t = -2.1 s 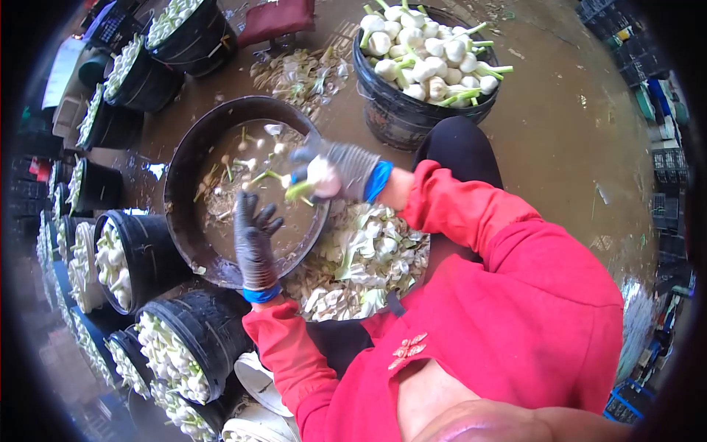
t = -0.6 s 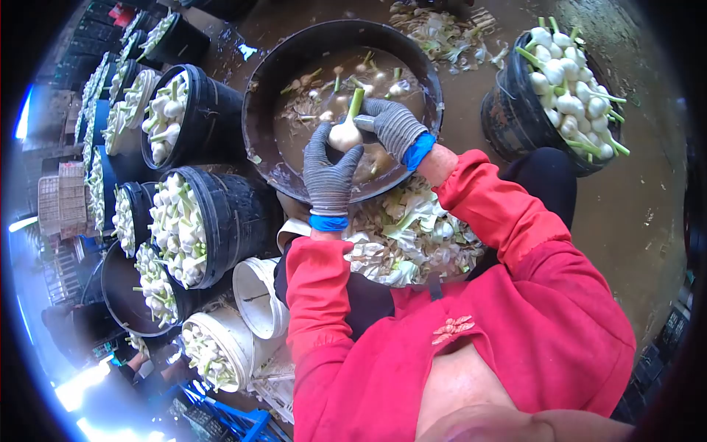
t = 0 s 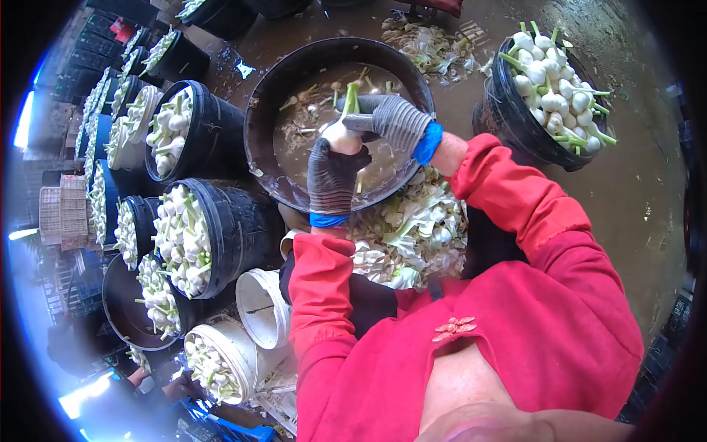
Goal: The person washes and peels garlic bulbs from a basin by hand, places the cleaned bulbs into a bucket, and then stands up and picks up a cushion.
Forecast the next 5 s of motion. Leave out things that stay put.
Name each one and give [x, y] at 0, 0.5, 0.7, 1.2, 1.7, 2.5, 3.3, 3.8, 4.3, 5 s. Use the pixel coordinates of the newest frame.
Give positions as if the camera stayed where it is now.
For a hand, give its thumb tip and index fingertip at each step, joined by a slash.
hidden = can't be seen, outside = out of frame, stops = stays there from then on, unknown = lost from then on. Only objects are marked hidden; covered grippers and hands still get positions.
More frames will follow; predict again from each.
garlic bulb with green stem: [344, 136] [336, 130] [335, 139] [367, 123] [348, 156] [335, 150] [336, 142] [493, 70] hidden hidden
small metal knife: [357, 119] [362, 111] [369, 108] [386, 101] [378, 124] [403, 109] hidden hidden hidden hidden
left hand: [327, 138]/[344, 122] [313, 134]/[327, 131] [346, 138]/[328, 129] [351, 142]/[337, 121] [318, 141]/[341, 138] [301, 145]/[315, 141] [343, 146]/[336, 139] [365, 138]/[387, 126] [321, 128]/[339, 121] [231, 194]/[242, 174]
right hand: [346, 119]/[342, 115] [354, 111]/[347, 107] [347, 138]/[340, 129] [377, 102]/[372, 93] [369, 126]/[363, 116] [391, 112]/[381, 103] [407, 239]/[394, 229] [483, 78]/[491, 70] [571, 45]/[574, 52] [341, 194]/[339, 194]

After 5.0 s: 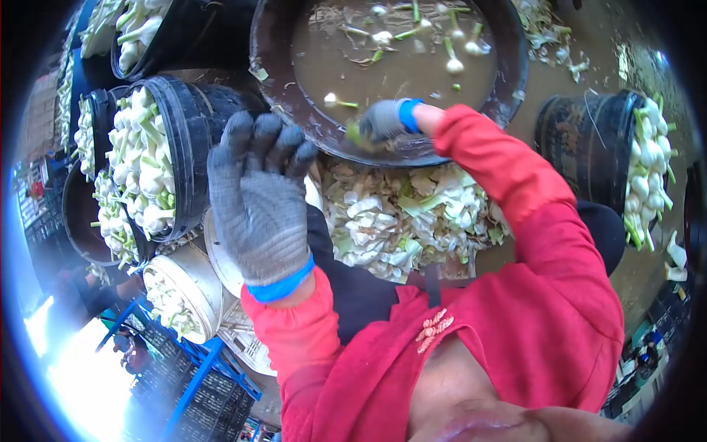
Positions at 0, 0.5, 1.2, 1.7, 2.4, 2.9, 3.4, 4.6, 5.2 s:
garlic bulb with green stem: hidden hidden [364, 167] [377, 106] [350, 110] [321, 109] [417, 137] [459, 290] [498, 326]
small metal knife: hidden [395, 154] [431, 77] hidden hidden hidden [466, 166] hidden hidden
left hand: [208, 164]/[238, 121] [194, 186]/[204, 160] [403, 199]/[359, 131] [393, 157]/[340, 115] [282, 163]/[276, 110] [345, 136]/[286, 111] [347, 99]/[421, 86] [476, 304]/[458, 285] [498, 335]/[498, 313]
right hand: [375, 141]/[371, 137] [327, 109]/[324, 101] [399, 84]/[380, 40] [385, 77]/[367, 43] [388, 84]/[357, 63] [371, 92]/[341, 67] [444, 193]/[432, 151] [477, 283]/[479, 260] [507, 307]/[511, 284]

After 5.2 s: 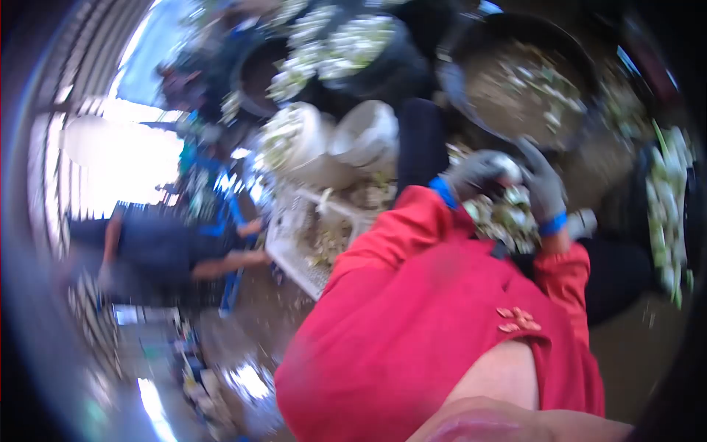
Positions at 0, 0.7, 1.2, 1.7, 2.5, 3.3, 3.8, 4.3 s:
garlic bulb with green stem: [508, 171] [523, 167] [510, 146] hidden [320, 128] hidden hidden hidden
garlic bulb with green stem: hidden hidden hidden hidden [550, 121] [550, 121] [562, 131] [552, 164]
left hand: [505, 164]/[511, 167] [520, 156]/[522, 159] [505, 131]/[514, 138] unknown
right hand: [519, 169]/[523, 141] [535, 177]/[543, 150] [549, 188]/[547, 171] [521, 183]/[518, 173] [519, 185]/[521, 178] [523, 170]/[523, 168] [537, 157]/[536, 157] [561, 166]/[567, 159]

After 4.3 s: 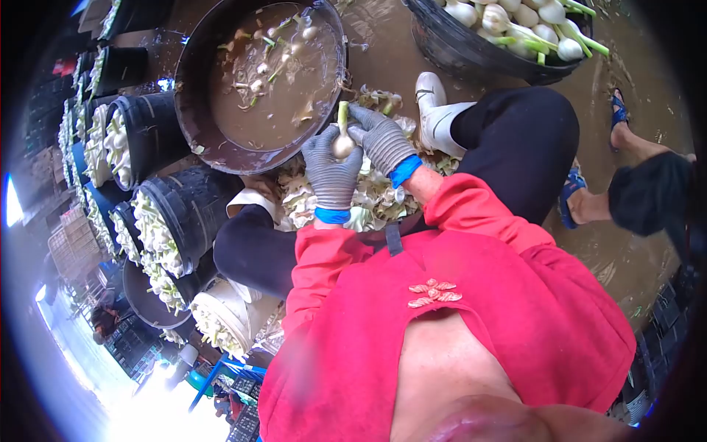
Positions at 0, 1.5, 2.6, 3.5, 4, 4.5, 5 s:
garlic bulb with green stem: [344, 143] [329, 176] hidden hidden hidden hidden hidden
garlic bulb with green stem: hidden hidden hidden [302, 59] [312, 116] [344, 160] [343, 180]
small metal knife: hidden [346, 167] hidden hidden [342, 118] hidden hidden
left hand: [355, 148]/[336, 130] [309, 158]/[319, 148] [194, 303]/[194, 307] [303, 70]/[289, 70] [305, 116]/[308, 101] [361, 172]/[323, 139] [340, 192]/[333, 167]
right hand: [351, 128]/[349, 108] [338, 163]/[331, 153] [358, 157]/[355, 145] [321, 158]/[322, 150] [334, 117]/[333, 105] [346, 146]/[341, 132] [349, 172]/[344, 156]

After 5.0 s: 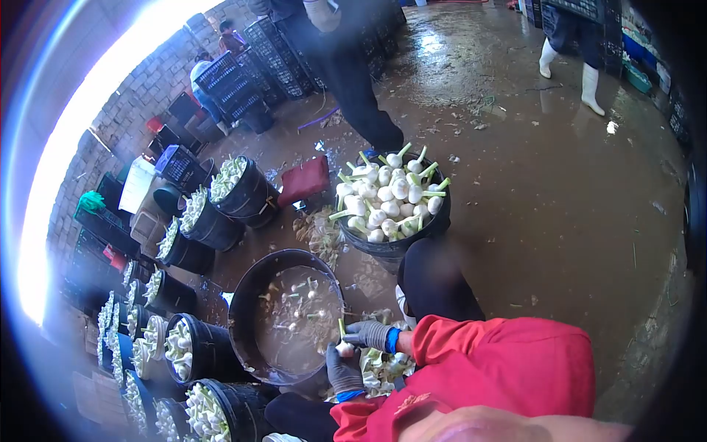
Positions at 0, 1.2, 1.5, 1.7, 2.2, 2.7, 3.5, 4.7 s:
garlic bulb with green stem: [345, 347] [357, 351] [340, 356] [331, 363] [331, 361] [336, 258] hidden hidden
left hand: [342, 350]/[338, 342] [361, 363]/[358, 347] [340, 355]/[332, 345] [320, 359]/[322, 352] [332, 360]/[327, 354] [337, 256]/[329, 249] [338, 315]/[334, 316] [343, 343]/[331, 339]
right hand: [346, 341]/[343, 336] [354, 331]/[351, 329] [342, 327]/[337, 325] [349, 313]/[346, 303] [334, 338]/[329, 333] [357, 329]/[355, 330] [346, 339]/[345, 338] [344, 332]/[335, 329]

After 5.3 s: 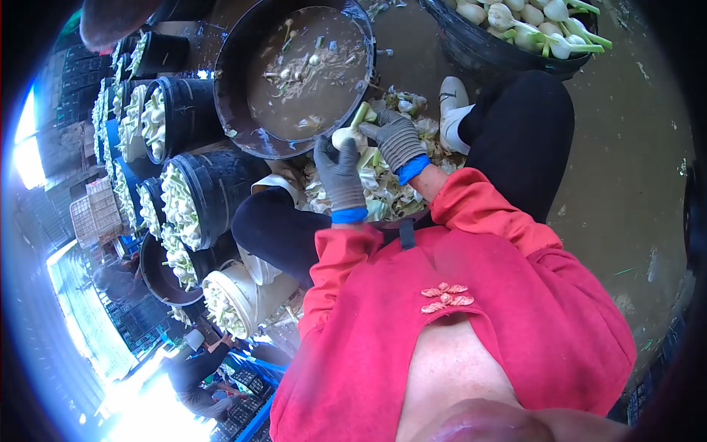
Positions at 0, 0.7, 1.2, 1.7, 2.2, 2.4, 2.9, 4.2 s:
garlic bulb with green stem: [348, 138] [346, 171] [353, 168] [331, 154] [363, 124] [346, 136] outside hidden
small metal knife: hidden hidden [366, 152] hidden hidden hidden hidden [381, 110]
left hand: [345, 141]/[335, 134] [345, 187]/[339, 150] [363, 171]/[340, 141] [300, 144]/[319, 132] [356, 119]/[348, 116] [321, 128]/[334, 119] outside [356, 97]/[351, 78]
right hand: [359, 130]/[362, 121] [357, 141]/[350, 128] [354, 155]/[345, 136] [376, 112]/[371, 97] [378, 113]/[375, 93] [385, 102]/[380, 90] [381, 132]/[378, 117] [375, 102]/[380, 96]

